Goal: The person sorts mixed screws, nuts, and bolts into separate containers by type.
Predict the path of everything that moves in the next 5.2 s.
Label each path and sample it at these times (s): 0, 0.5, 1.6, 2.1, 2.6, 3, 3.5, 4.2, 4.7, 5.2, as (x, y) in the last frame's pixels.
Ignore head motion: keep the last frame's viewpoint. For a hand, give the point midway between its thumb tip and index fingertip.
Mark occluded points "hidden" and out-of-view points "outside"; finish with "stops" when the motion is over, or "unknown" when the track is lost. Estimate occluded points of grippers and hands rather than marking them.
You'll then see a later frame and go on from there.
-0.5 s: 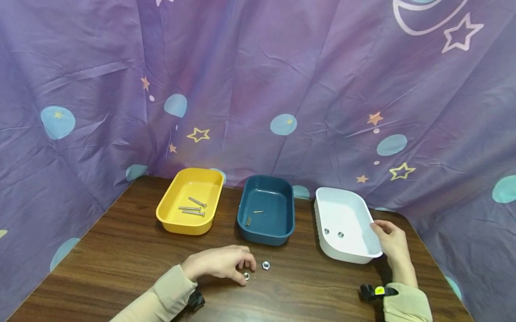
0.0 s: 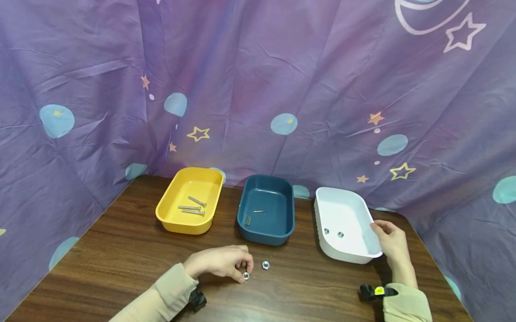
silver hex nut: (246, 276) (245, 275) (277, 253) (309, 231) (333, 217) (345, 218) (340, 217) (338, 240) stops
left hand: (253, 275) (253, 275) (284, 252) (315, 230) (337, 216) (350, 217) (345, 215) (351, 213) (350, 215) (339, 232)

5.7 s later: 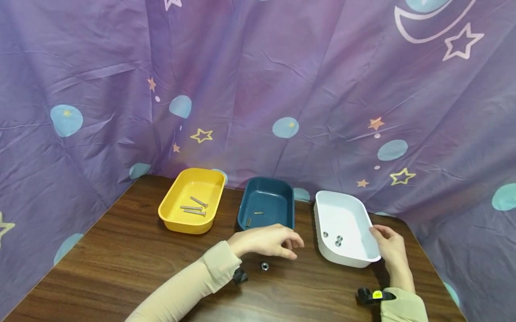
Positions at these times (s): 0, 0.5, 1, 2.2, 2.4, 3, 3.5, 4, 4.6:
silver hex nut: (264, 266) (265, 266) (266, 266) (268, 265) (271, 261) (288, 247) (312, 232) (326, 221) (340, 218)
left hand: (306, 250) (282, 262) (274, 267) (274, 266) (278, 262) (295, 248) (318, 233) (331, 221) (346, 219)

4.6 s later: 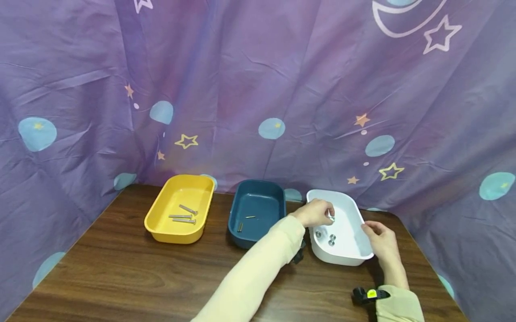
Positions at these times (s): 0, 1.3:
right hand: (368, 222) (379, 218)

